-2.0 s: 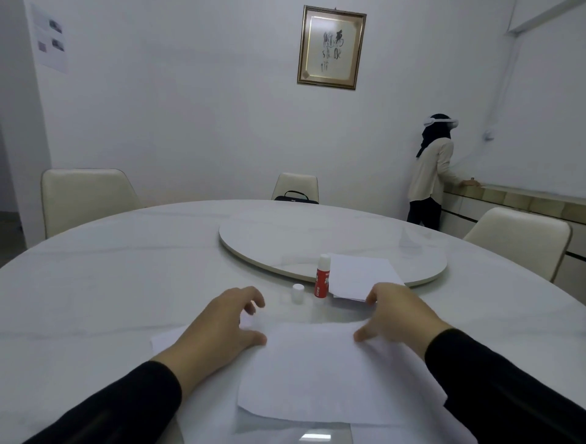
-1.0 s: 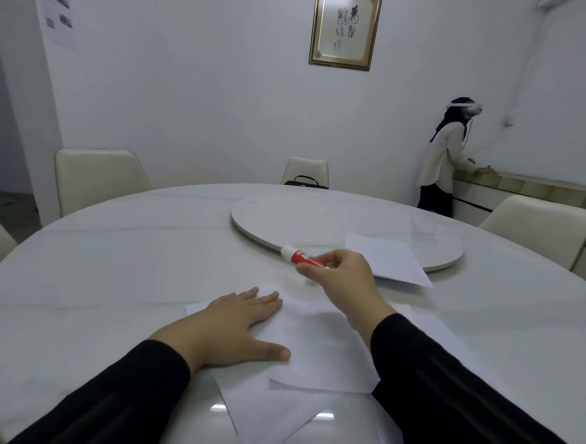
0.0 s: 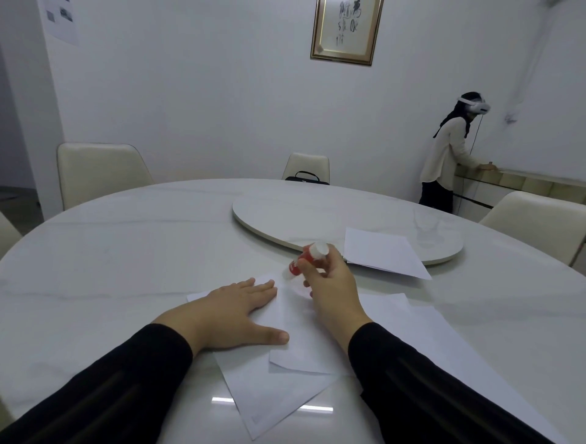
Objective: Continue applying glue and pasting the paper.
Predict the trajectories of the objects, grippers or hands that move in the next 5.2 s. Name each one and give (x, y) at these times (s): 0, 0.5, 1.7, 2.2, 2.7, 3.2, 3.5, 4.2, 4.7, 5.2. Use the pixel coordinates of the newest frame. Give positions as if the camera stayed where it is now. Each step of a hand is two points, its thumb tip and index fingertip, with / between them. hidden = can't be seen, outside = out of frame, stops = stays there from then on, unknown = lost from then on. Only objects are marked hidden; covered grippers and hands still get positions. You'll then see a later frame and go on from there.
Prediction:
red and white glue stick: (305, 262) (289, 274) (293, 318) (353, 274) (301, 271) (348, 275) (394, 280) (415, 280) (428, 282) (412, 284)
left hand: (288, 337)/(280, 281) (287, 336)/(286, 282) (275, 310)/(287, 287) (290, 328)/(289, 287) (291, 328)/(290, 285) (290, 329)/(289, 286) (291, 329)/(289, 287) (403, 328)/(400, 290) (405, 351)/(398, 307) (399, 349)/(389, 302)
right hand: (297, 260)/(300, 256) (284, 271)/(285, 272) (287, 319)/(289, 318) (357, 256)/(342, 265) (295, 260)/(301, 263) (350, 272)/(347, 270) (396, 274)/(395, 277) (408, 276)/(409, 274) (426, 273)/(425, 272) (409, 284)/(406, 283)

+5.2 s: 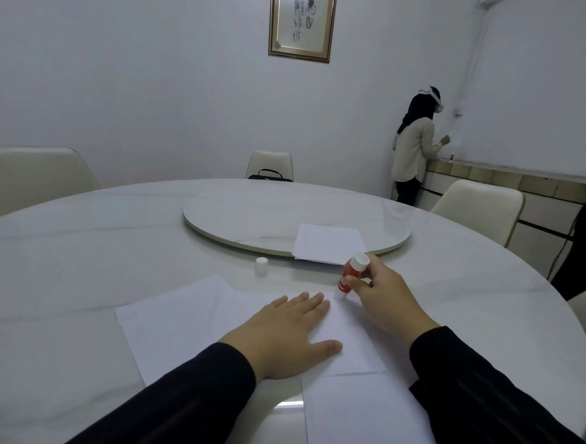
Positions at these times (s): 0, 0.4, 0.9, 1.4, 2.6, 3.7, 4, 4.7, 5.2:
red and white glue stick: (352, 275) (356, 281) (358, 292) (389, 339) (317, 258) (305, 258) (296, 277) (318, 355) (381, 285)
white paper sheet: (339, 330) (339, 330) (339, 330) (339, 330) (272, 357) (270, 360) (270, 360) (270, 360) (268, 353)
left hand: (338, 339)/(332, 294) (338, 341)/(332, 295) (339, 342)/(332, 296) (338, 341)/(329, 295) (274, 317)/(286, 287) (280, 322)/(283, 289) (280, 322)/(282, 289) (279, 323)/(282, 290) (275, 312)/(271, 284)
right hand: (350, 275)/(346, 274) (354, 280)/(353, 280) (353, 294)/(352, 290) (384, 336)/(376, 329) (313, 254)/(315, 252) (301, 261)/(297, 258) (291, 284)/(290, 279) (307, 354)/(306, 344) (390, 326)/(393, 288)

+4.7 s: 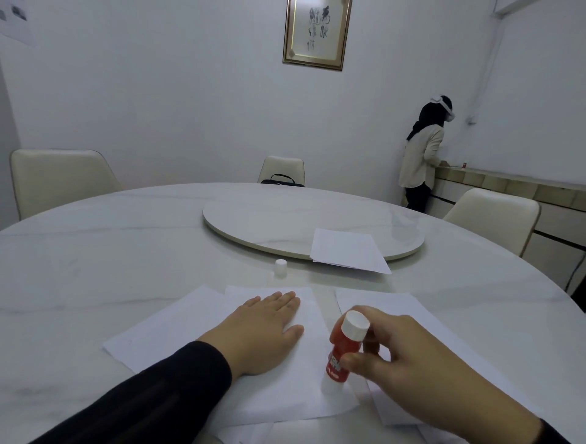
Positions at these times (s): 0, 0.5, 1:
red and white glue stick: (344, 351) (407, 286) (306, 234)
white paper sheet: (293, 357) (289, 350) (282, 349)
left hand: (300, 322)/(302, 291) (297, 311)/(292, 285) (282, 322)/(282, 294)
right hand: (333, 349)/(333, 339) (416, 324)/(417, 289) (300, 240)/(305, 231)

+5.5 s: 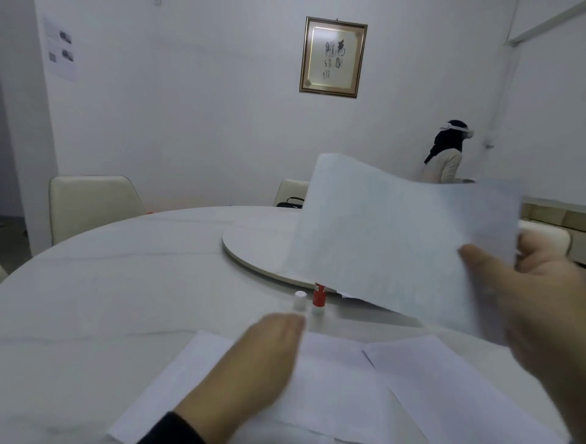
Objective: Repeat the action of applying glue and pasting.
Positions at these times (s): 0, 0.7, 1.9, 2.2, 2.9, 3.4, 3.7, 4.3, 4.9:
white paper sheet: hidden (316, 332) (310, 364) (310, 366) (312, 377) (314, 379) (316, 380) (318, 381) (318, 386)

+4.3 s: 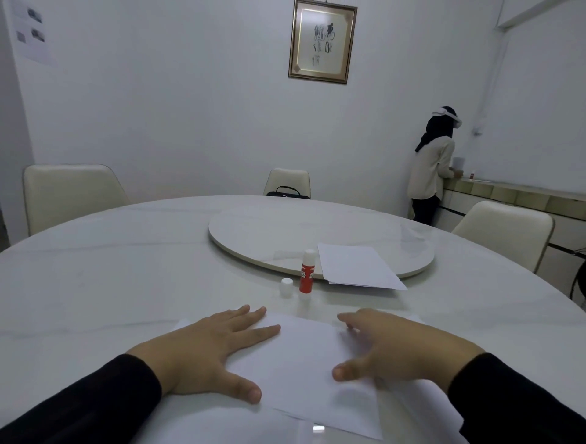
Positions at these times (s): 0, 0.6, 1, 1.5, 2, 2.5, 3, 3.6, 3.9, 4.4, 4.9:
red and white glue stick: (308, 275) (308, 275) (308, 275) (308, 275) (308, 275) (308, 275) (308, 275) (308, 275) (308, 274) (296, 245) (279, 283)
white paper sheet: (302, 366) (302, 371) (299, 353) (277, 344) (293, 274) (373, 249) (355, 263) (361, 267) stops
white paper sheet: (220, 417) (220, 417) (220, 417) (220, 417) (220, 417) (238, 375) (260, 369) (275, 351) (288, 350) (287, 356) (287, 356)
left hand: (261, 402)/(285, 327) (257, 405)/(284, 324) (245, 324)/(242, 276) (216, 315)/(233, 305) (194, 263)/(223, 282) (244, 360)/(251, 330) (263, 362)/(269, 328) (255, 348)/(260, 296) (262, 384)/(271, 317) (254, 365)/(264, 316) (257, 363)/(266, 316)
right hand: (330, 380)/(334, 312) (326, 332)/(340, 329) (337, 318)/(345, 324) (344, 317)/(347, 328) (367, 273)/(363, 274) (418, 265)/(412, 264) (388, 282)/(393, 278) (314, 268)/(332, 257) (301, 268)/(316, 264) (288, 248)/(295, 239) (268, 280)/(271, 279)

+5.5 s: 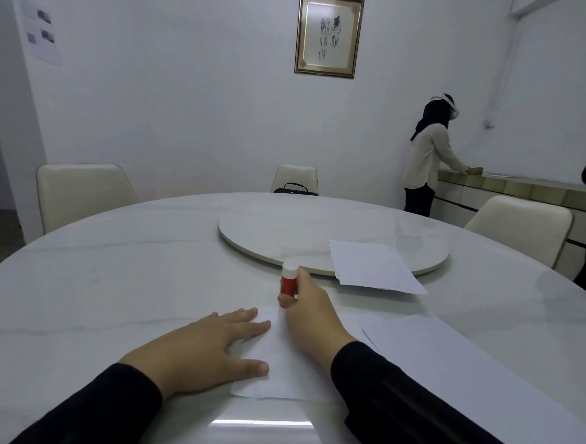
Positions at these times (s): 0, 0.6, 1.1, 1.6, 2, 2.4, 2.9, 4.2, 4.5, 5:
red and white glue stick: (289, 286) (367, 291) (388, 279) (355, 295) (356, 302) (354, 313) (389, 369) (331, 300) (334, 302) (344, 320)
white paper sheet: (298, 357) (298, 357) (287, 353) (284, 343) stops
left hand: (272, 363)/(280, 313) (272, 368)/(280, 316) (230, 358)/(241, 305) (342, 377)/(341, 318) (339, 377)/(335, 318) (337, 378)/(334, 318) (336, 377)/(331, 318) (320, 358)/(316, 310) stops
right hand: (289, 297)/(282, 288) (361, 295)/(359, 291) (377, 275)/(380, 266) (340, 302)/(347, 292) (342, 311)/(347, 305) (344, 323)/(344, 311) (371, 385)/(368, 368) (323, 309)/(323, 304) (322, 312)/(321, 303) (332, 336)/(332, 324)

